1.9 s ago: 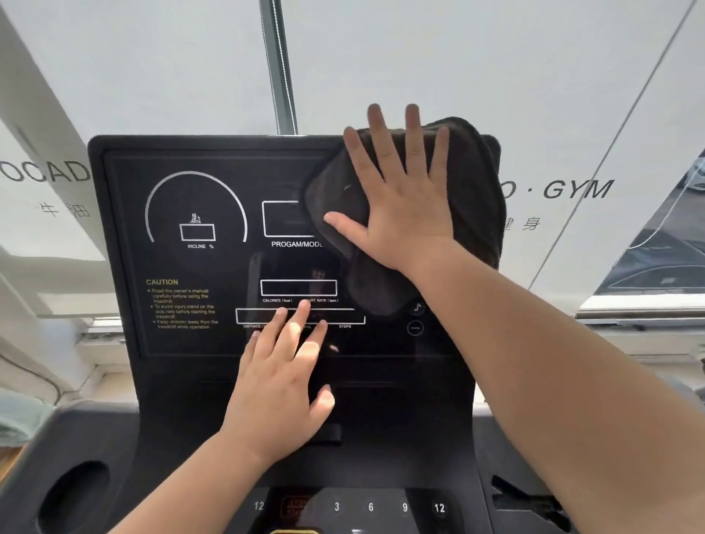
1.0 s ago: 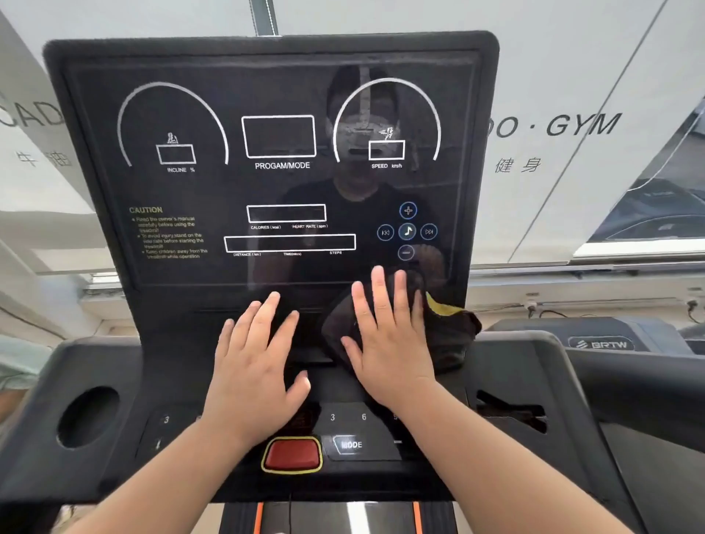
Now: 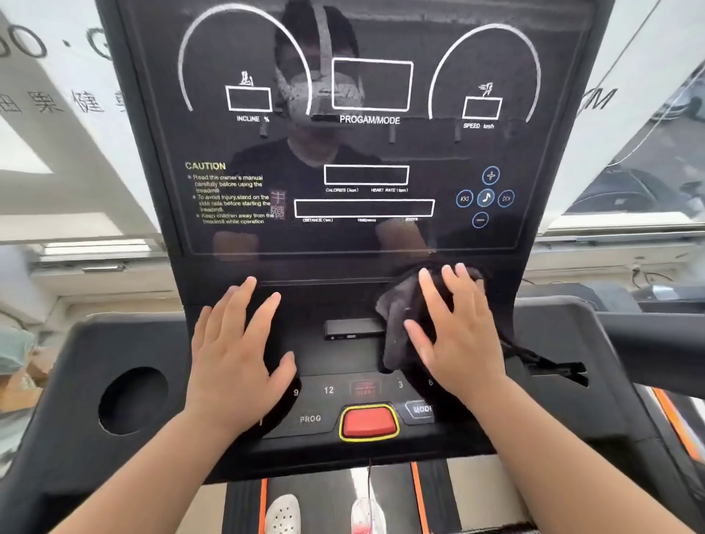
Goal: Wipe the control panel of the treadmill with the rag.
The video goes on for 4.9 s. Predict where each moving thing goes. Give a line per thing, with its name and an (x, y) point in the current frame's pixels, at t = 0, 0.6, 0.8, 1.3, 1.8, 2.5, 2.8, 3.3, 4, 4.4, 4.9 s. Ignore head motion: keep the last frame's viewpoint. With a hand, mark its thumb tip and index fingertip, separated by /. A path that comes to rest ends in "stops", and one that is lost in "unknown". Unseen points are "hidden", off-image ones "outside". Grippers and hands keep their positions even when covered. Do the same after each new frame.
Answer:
yellow and dark gray rag: (432, 319) (327, 330) (365, 326) (325, 366) (413, 364) (455, 413) (461, 416) (551, 264) (475, 385) (454, 364) (467, 343)
left hand: (285, 357)/(271, 300) (249, 358)/(236, 294) (243, 360)/(233, 296) (225, 379)/(235, 326) (264, 391)/(272, 342) (422, 409)/(397, 383) (416, 383)/(410, 384) (474, 269)/(475, 256) (397, 423)/(387, 409) (338, 405)/(317, 379) (319, 401)/(295, 374)
right hand: (413, 316)/(432, 272) (328, 338)/(338, 292) (335, 335)/(370, 297) (275, 385)/(299, 333) (353, 363)/(402, 322) (470, 383)/(474, 346) (480, 365)/(489, 363) (597, 264)/(629, 239) (444, 390)/(474, 331) (400, 380)/(437, 312) (409, 341)/(468, 293)

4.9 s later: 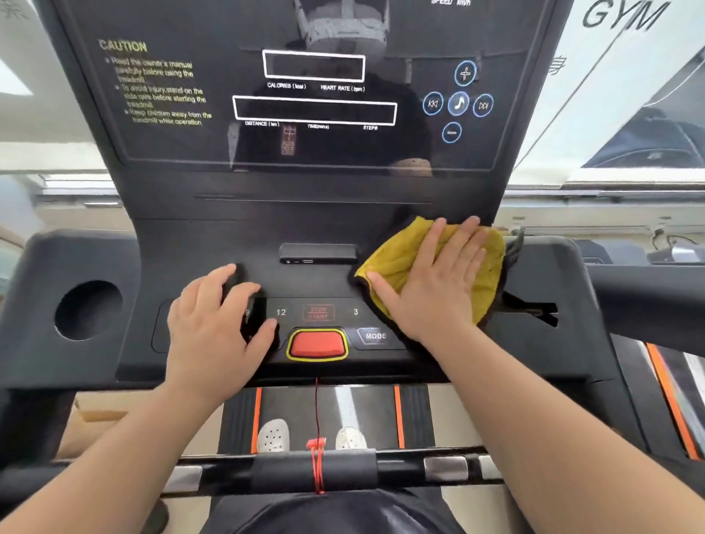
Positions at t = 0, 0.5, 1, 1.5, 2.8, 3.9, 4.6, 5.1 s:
yellow and dark gray rag: (432, 275) (444, 281) (455, 290) (453, 314) (222, 330) (192, 338) (157, 214) (172, 153)
left hand: (268, 322)/(250, 297) (269, 322)/(250, 300) (267, 321)/(250, 300) (231, 318)/(221, 298) (89, 274)/(129, 252) (77, 242)/(122, 220) (5, 161)/(74, 146) outside/(69, 72)
right hand: (370, 270)/(441, 225) (394, 282)/(453, 230) (407, 304)/(430, 246) (395, 322)/(431, 267) (191, 362)/(212, 284) (144, 367)/(165, 297) (136, 247)/(105, 164) (164, 211)/(119, 102)

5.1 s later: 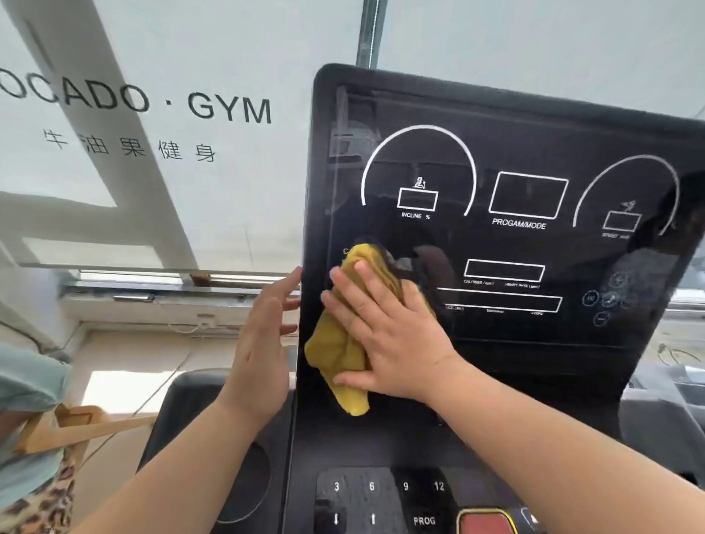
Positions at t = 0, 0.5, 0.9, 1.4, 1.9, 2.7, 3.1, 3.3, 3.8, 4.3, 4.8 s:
yellow and dark gray rag: (361, 325) (399, 128) (357, 302) (424, 159) (403, 270) (476, 243) (443, 179) (417, 274) (526, 184) (489, 316) (562, 186)
left hand: (273, 291)/(305, 266) (273, 304)/(304, 269) (267, 297)/(302, 270) (272, 293)/(304, 269) (270, 288)/(305, 269) (275, 283)/(306, 266) (310, 278)/(317, 250) (339, 264)/(302, 229) (338, 275)/(300, 233) (375, 284)/(314, 243) (458, 349)/(413, 299)
right hand: (336, 373)/(331, 284) (353, 175)/(369, 47) (342, 348)/(323, 275) (349, 196)/(435, 65) (357, 299)/(394, 209) (406, 260)/(508, 170) (376, 197)/(474, 99) (375, 298)/(402, 212) (453, 189)/(561, 109) (451, 347)/(473, 270) (505, 207)/(568, 111)

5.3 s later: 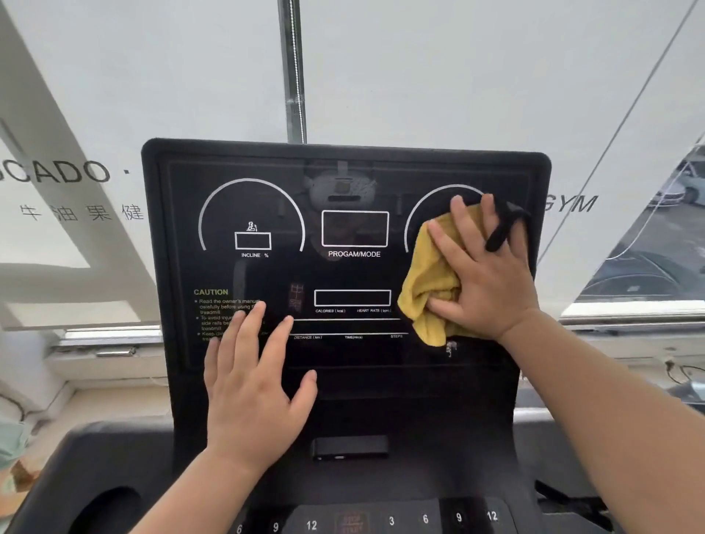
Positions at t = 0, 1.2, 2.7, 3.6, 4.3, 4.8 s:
yellow and dark gray rag: (457, 270) (479, 275) (496, 253) (503, 500) outside outside
left hand: (309, 374)/(284, 327) (381, 385)/(355, 330) (380, 383)/(353, 327) (378, 454)/(361, 388) (277, 524)/(257, 473) outside/(191, 507)
right hand: (422, 294)/(431, 218) (444, 299)/(452, 228) (474, 261)/(484, 201) (482, 507)/(476, 428) outside/(427, 464) outside/(314, 481)

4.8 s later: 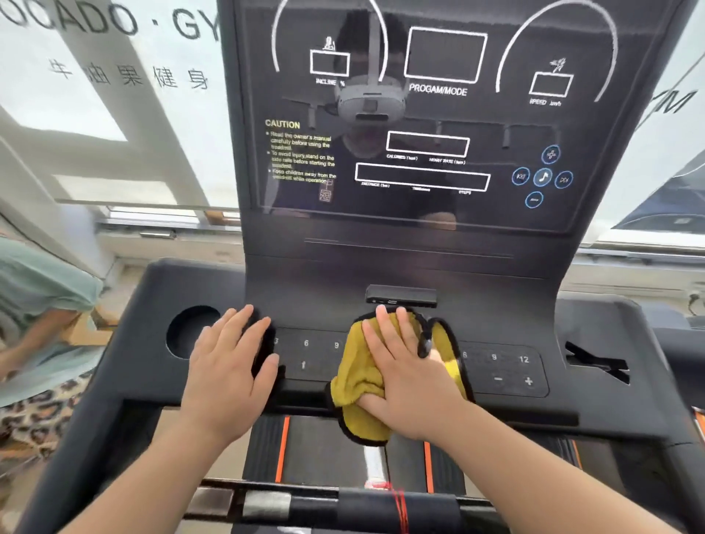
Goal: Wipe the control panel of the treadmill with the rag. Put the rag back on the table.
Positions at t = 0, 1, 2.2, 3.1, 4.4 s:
yellow and dark gray rag: (391, 372) (277, 372) outside hidden hidden
left hand: (271, 353)/(262, 325) (217, 376)/(200, 385) outside unknown
right hand: (354, 389)/(366, 318) (321, 351)/(345, 344) outside unknown

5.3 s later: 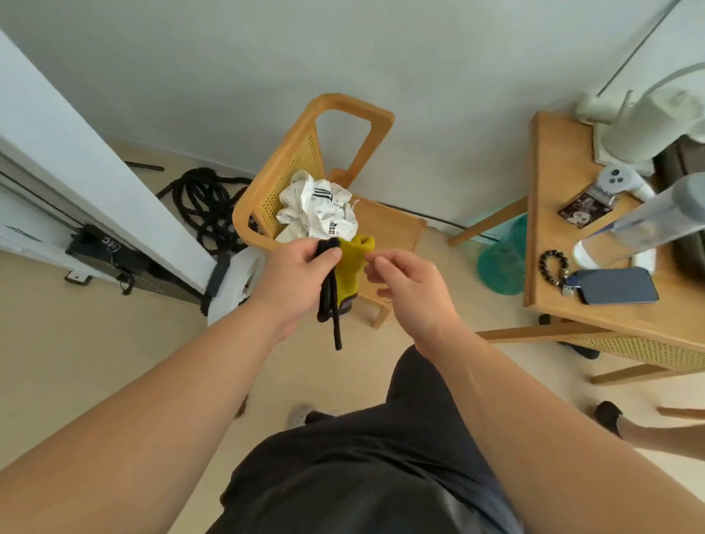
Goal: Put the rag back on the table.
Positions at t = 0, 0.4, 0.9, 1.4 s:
yellow and dark gray rag: (344, 273) (484, 256) (603, 286) (690, 316)
left hand: (337, 248)/(346, 255) (468, 216)/(476, 222) (587, 272)/(582, 265) (667, 297)/(666, 290)
right hand: (381, 254)/(366, 253) (516, 248)/(505, 253) (629, 273)/(620, 283) outside

